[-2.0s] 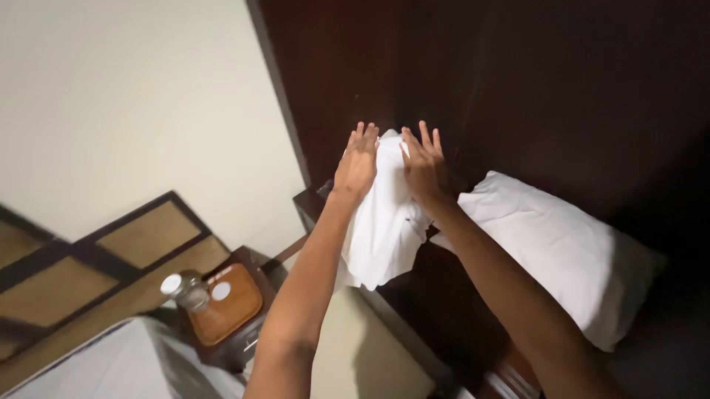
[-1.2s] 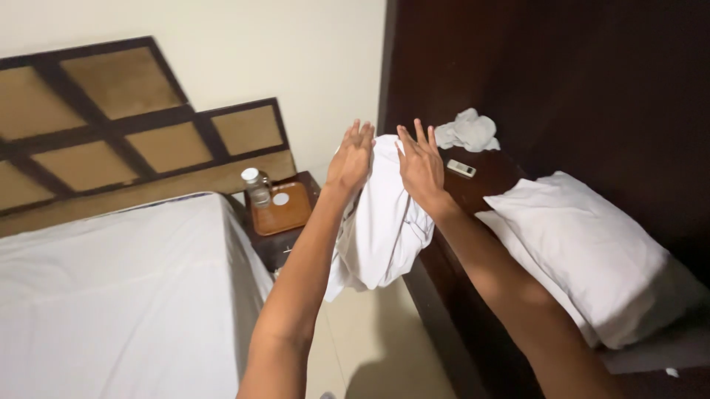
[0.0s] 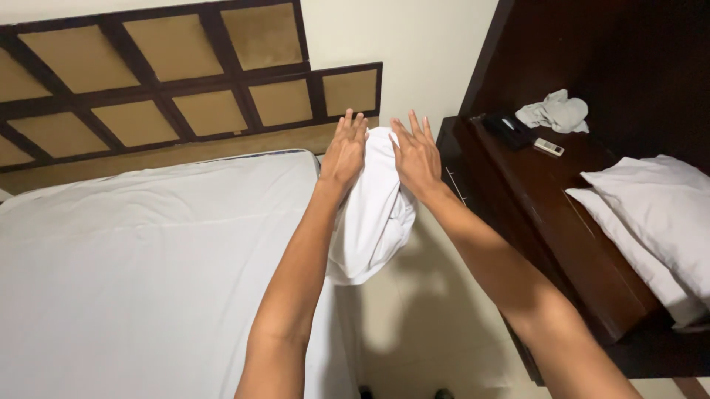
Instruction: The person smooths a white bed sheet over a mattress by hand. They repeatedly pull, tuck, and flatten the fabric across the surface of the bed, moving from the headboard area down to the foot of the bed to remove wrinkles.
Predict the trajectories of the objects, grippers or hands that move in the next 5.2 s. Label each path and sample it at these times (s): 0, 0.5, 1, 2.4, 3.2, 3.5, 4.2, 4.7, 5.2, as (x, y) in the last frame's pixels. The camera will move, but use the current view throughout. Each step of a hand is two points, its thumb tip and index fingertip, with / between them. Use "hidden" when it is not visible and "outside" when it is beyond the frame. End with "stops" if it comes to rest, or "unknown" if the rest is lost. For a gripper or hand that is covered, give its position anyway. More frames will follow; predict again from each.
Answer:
crumpled white bed sheet: (373, 211) (369, 218) (373, 235) (254, 244) (254, 244) (254, 244) (237, 235) (240, 229) (250, 218)
off-white mattress cover sheet: (139, 294) (139, 294) (139, 294) (139, 294) (139, 294) (139, 294) (139, 294) (139, 294) (200, 277)
left hand: (366, 135)/(364, 118) (360, 142)/(358, 127) (349, 153)/(346, 139) (254, 187)/(243, 169) (281, 252)/(270, 240) (285, 262)/(275, 249) (295, 263)/(291, 252) (296, 275)/(293, 263) (298, 277)/(294, 268)
right hand: (391, 140)/(393, 120) (384, 146)/(386, 126) (372, 153)/(373, 135) (299, 167)/(309, 150) (300, 218)/(307, 205) (299, 249)/(305, 237) (300, 263)/(302, 248) (306, 270)/(302, 258) (310, 278)/(306, 268)

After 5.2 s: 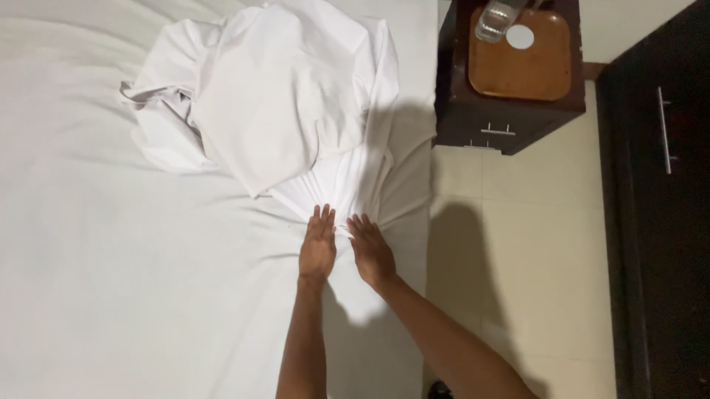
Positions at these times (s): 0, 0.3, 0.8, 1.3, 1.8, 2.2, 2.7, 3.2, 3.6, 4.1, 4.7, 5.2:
crumpled white bed sheet: (275, 105) (282, 119) (295, 113) (119, 201) stops
off-white mattress cover sheet: (166, 260) (173, 273) (163, 277) (85, 265) (85, 265) (85, 265) (85, 265) (108, 44) (145, 47) (155, 36) (105, 225) (105, 225)
left hand: (334, 228)/(332, 210) (334, 236)/(332, 217) (345, 258)/(335, 231) (335, 175)/(319, 139) (222, 16)/outside (266, 23)/outside (289, 114)/(277, 81) (294, 114)/(284, 83) (303, 113)/(297, 83) (320, 79)/(314, 49) (342, 60)/(333, 32) (344, 75)/(331, 31)
right hand: (351, 240)/(349, 220) (351, 248)/(350, 229) (354, 267)/(360, 240) (370, 193)/(381, 154) outside outside (303, 109)/(313, 77) (301, 117)/(325, 93) (311, 113)/(335, 91) (328, 78)/(348, 53) (355, 49)/(376, 25) (407, 53)/(434, 14)

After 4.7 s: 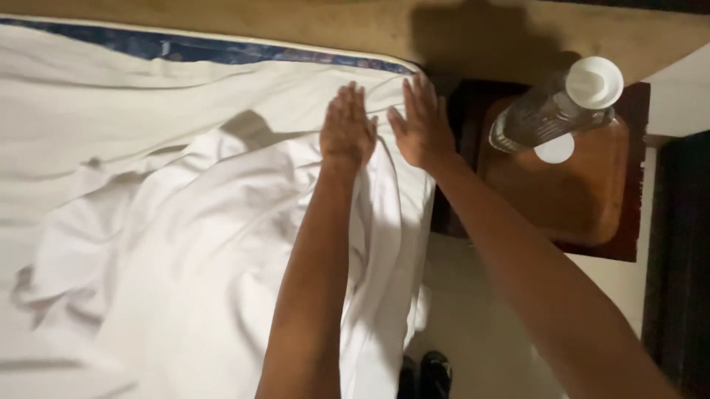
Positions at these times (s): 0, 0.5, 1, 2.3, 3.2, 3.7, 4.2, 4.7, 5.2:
crumpled white bed sheet: (211, 266) (211, 266) (211, 266) (271, 216) outside outside stops
left hand: (374, 123)/(357, 93) (400, 179)/(375, 130) (283, 163)/(242, 121) (142, 131)/(101, 89) unknown
right hand: (390, 113)/(408, 80) (484, 158)/(509, 101) (379, 107)/(396, 33) (184, 101)/(164, 44) unknown

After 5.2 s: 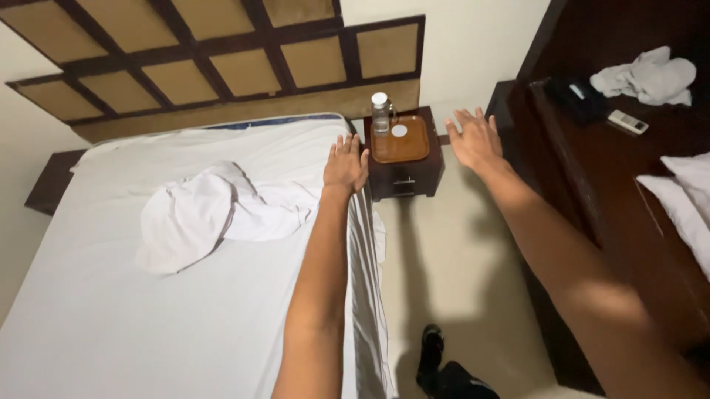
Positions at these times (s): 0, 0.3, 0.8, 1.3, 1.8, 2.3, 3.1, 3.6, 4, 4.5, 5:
crumpled white bed sheet: (216, 213) (216, 213) (216, 213) (216, 213) (216, 213) (235, 179) (244, 169) (235, 178) (240, 180) (242, 184) (242, 171)
left hand: (366, 152)/(355, 134) (323, 171)/(309, 154) (287, 228)/(271, 214) (301, 219)/(291, 209) (308, 224)/(298, 212) (307, 227)/(302, 214) (288, 141)/(282, 132) (291, 164)/(283, 153) (290, 198)/(281, 180) (294, 223)/(289, 205) (293, 239)/(293, 219)
right hand: (449, 118)/(458, 108) (434, 144)/(444, 131) (370, 185)/(379, 169) (336, 198)/(340, 187) (323, 217)/(323, 201) (327, 217)/(322, 208) (309, 139)/(308, 133) (309, 158)/(308, 149) (322, 185)/(319, 176) (334, 212)/(330, 204) (336, 234)/(333, 222)

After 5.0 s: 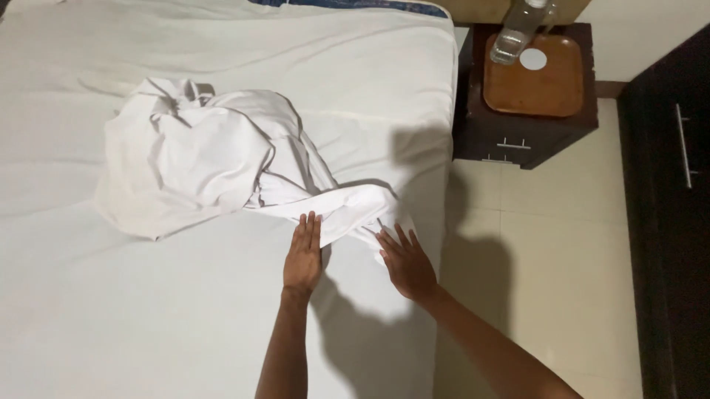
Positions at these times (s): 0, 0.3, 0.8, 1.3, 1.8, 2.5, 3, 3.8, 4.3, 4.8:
crumpled white bed sheet: (233, 164) (245, 152) (267, 186) (258, 258) (253, 268) (234, 293) (227, 339) outside (231, 392) (247, 397)
left hand: (314, 246)/(316, 216) (312, 269)/(314, 237) (316, 336)/(315, 306) outside/(306, 391) outside outside outside outside outside outside
right hand: (381, 255)/(378, 235) (388, 273)/(386, 254) (406, 354)/(407, 331) outside outside outside outside outside outside outside

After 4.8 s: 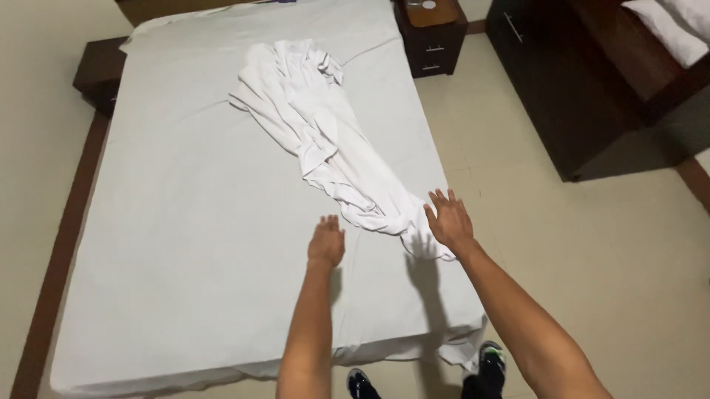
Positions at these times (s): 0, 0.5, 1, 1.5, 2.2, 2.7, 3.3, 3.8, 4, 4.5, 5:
crumpled white bed sheet: (327, 139) (327, 139) (327, 139) (327, 139) (365, 160) (407, 169) (427, 184) (407, 196) (392, 200) (352, 200) (318, 203)
left hand: (342, 231)/(334, 217) (308, 243)/(298, 230) (351, 215)/(341, 208) (374, 177)/(352, 172) (357, 187)/(347, 178) (343, 207)/(339, 194) (330, 225)/(325, 210) (296, 238)/(292, 223) (278, 246)/(273, 230) (215, 267)/(211, 251) (169, 291)/(166, 277)
right hand: (426, 206)/(432, 192) (400, 213)/(408, 199) (397, 198)/(404, 188) (383, 194)/(390, 179) (381, 201)/(380, 188) (363, 224)/(362, 212) (347, 240)/(345, 225) (311, 249)/(309, 235) (289, 259)/(287, 243) (230, 278)/(226, 264) (186, 298)/(181, 282)

